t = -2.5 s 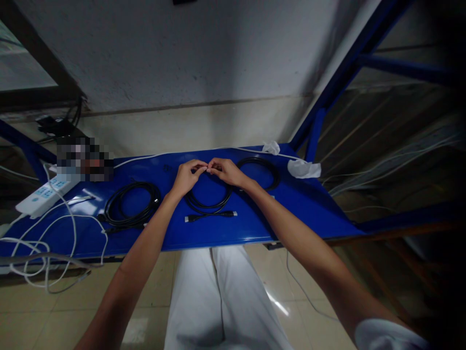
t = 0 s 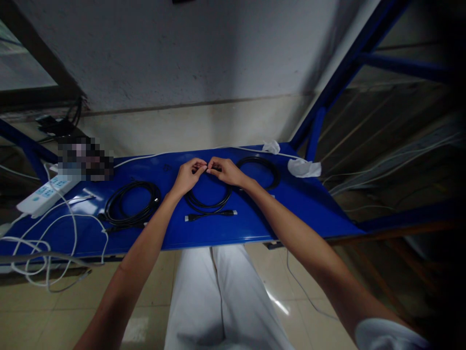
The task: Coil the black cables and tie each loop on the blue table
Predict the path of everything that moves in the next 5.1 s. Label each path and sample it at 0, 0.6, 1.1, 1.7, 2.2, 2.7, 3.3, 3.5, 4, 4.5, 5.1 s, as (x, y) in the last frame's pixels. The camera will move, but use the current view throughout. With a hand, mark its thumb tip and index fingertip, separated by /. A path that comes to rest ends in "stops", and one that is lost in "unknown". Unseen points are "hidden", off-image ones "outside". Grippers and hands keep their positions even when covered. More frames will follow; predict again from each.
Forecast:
left hand: (207, 166)/(207, 165) (206, 167)/(209, 165) (206, 166)/(208, 166) (208, 167)/(208, 167) (208, 168)/(208, 167) (206, 167)/(206, 168) (199, 166)/(202, 164) (196, 166)/(198, 166) (188, 167)/(194, 166) (184, 160)/(191, 159) (206, 182)/(212, 181)
right hand: (208, 171)/(209, 171) (208, 171)/(209, 171) (207, 170)/(208, 170) (207, 171)/(208, 170) (207, 170)/(207, 171) (210, 170)/(208, 171) (212, 166)/(211, 165) (213, 164)/(213, 165) (217, 163)/(214, 163) (205, 207)/(204, 188) (222, 199)/(211, 200)

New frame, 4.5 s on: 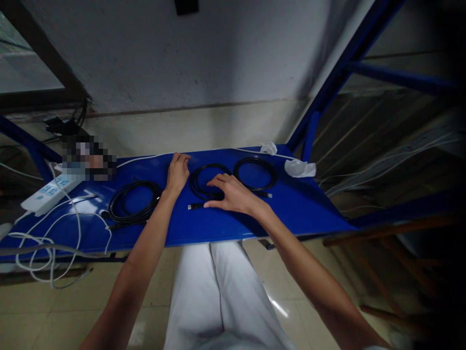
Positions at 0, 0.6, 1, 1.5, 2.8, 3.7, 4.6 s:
left hand: (186, 160)/(192, 159) (207, 181)/(213, 179) (210, 192)/(217, 188) (213, 194)/(219, 190) (210, 196)/(210, 195) (214, 194)/(216, 192) (215, 193)/(216, 192)
right hand: (206, 204)/(205, 187) (222, 197)/(212, 198) (215, 201)/(213, 194) (218, 195)/(218, 195) (217, 202)/(216, 203) (216, 198)/(215, 199) (215, 200)/(222, 198)

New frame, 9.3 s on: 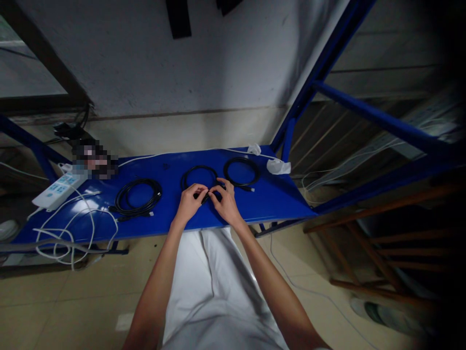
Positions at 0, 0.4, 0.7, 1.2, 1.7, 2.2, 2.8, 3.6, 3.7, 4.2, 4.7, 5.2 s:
coiled black cable: (199, 183) (200, 183) (200, 183) (200, 184) (200, 184) (200, 184) (200, 191) (202, 198) (203, 199) (188, 199) (139, 194) (139, 195)
left hand: (207, 190)/(207, 190) (208, 191)/(209, 193) (208, 192)/(209, 192) (208, 192)/(207, 188) (208, 192)/(209, 190) (208, 192)/(209, 191) (207, 203)/(210, 201) (204, 179)/(208, 176) (204, 181)/(208, 178) (188, 180)/(193, 176) (146, 175)/(144, 174) (146, 177)/(146, 172)
right hand: (211, 193)/(209, 192) (211, 192)/(209, 192) (210, 190)/(208, 190) (210, 190)/(208, 190) (210, 191)/(207, 191) (210, 190)/(207, 193) (210, 201)/(206, 201) (207, 218)/(202, 212) (207, 218)/(201, 213) (193, 219)/(183, 217) (132, 209)/(132, 209) (131, 216)/(134, 205)

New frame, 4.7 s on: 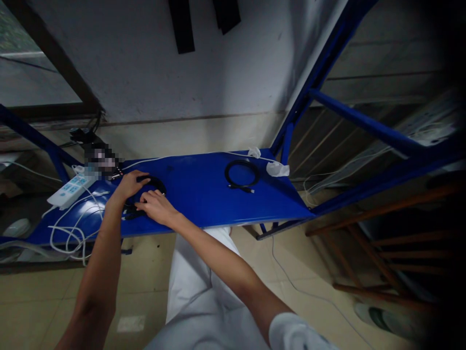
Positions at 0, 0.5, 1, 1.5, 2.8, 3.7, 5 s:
coiled black cable: (242, 175) (242, 175) (242, 174) (217, 184) (208, 188) stops
left hand: (151, 176)/(150, 176) (152, 179)/(152, 174) (189, 193)/(192, 188) (180, 171)/(177, 159) (187, 180)/(191, 179) (187, 184)/(195, 184) (198, 199)/(208, 193)
right hand: (138, 208)/(138, 208) (137, 214)/(140, 205) (238, 191)/(238, 181) (225, 204)/(211, 195) (207, 205)/(205, 200) (213, 208)/(200, 201) (222, 204)/(224, 203)

